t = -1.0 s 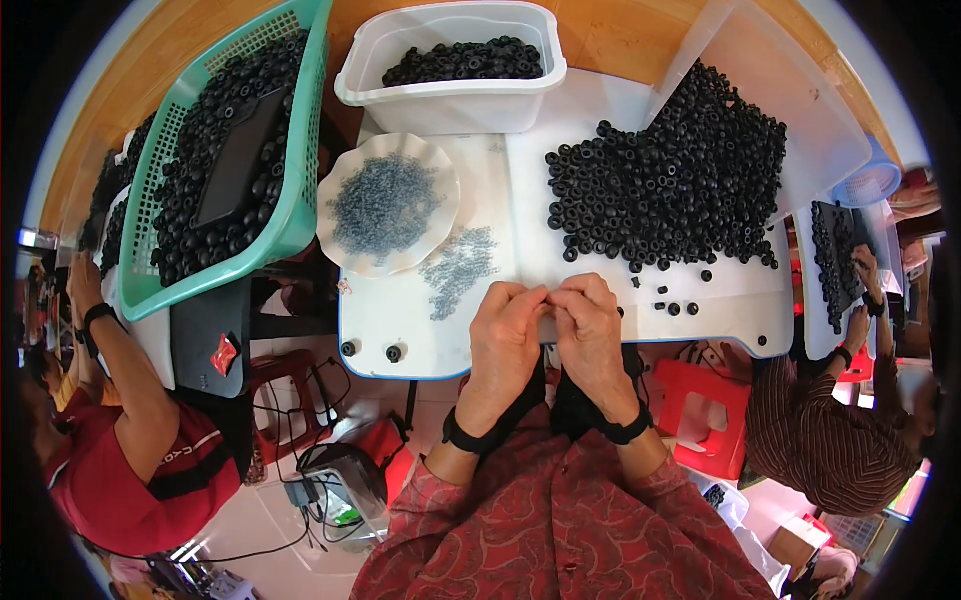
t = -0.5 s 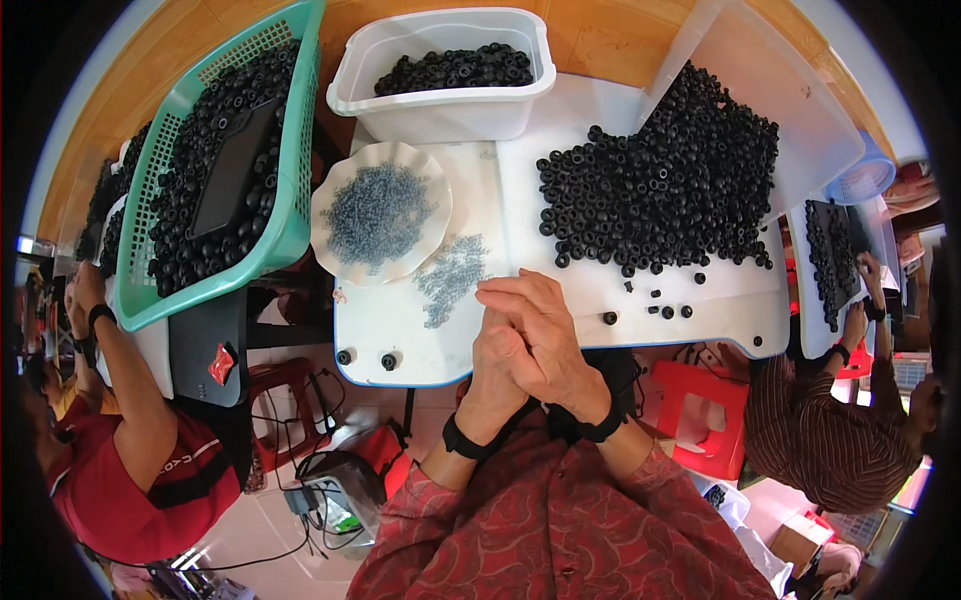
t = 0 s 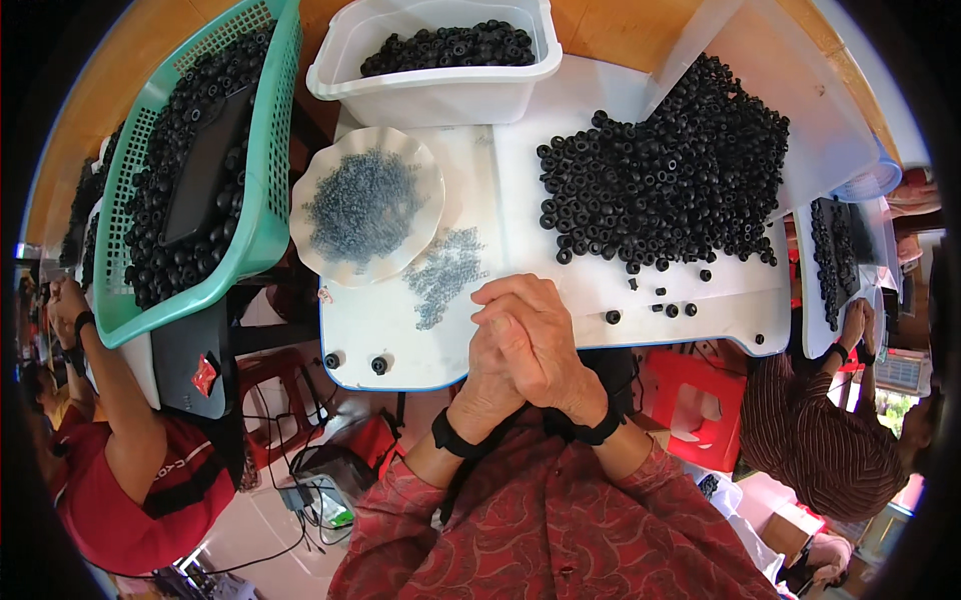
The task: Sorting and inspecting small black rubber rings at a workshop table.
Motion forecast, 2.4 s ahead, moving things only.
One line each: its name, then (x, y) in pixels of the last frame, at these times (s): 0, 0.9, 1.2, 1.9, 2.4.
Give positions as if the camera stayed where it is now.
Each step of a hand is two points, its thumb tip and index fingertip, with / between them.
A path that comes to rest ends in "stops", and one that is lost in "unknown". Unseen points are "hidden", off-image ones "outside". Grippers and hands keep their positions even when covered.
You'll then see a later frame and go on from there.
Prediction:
left hand: (540, 342)/(533, 320) (532, 316)/(539, 292) (531, 317)/(540, 291) (528, 321)/(540, 291) (535, 322)/(540, 299)
right hand: (500, 322)/(489, 322) (556, 310)/(559, 298) (551, 309)/(553, 299) (543, 309)/(551, 293) (558, 311)/(555, 289)

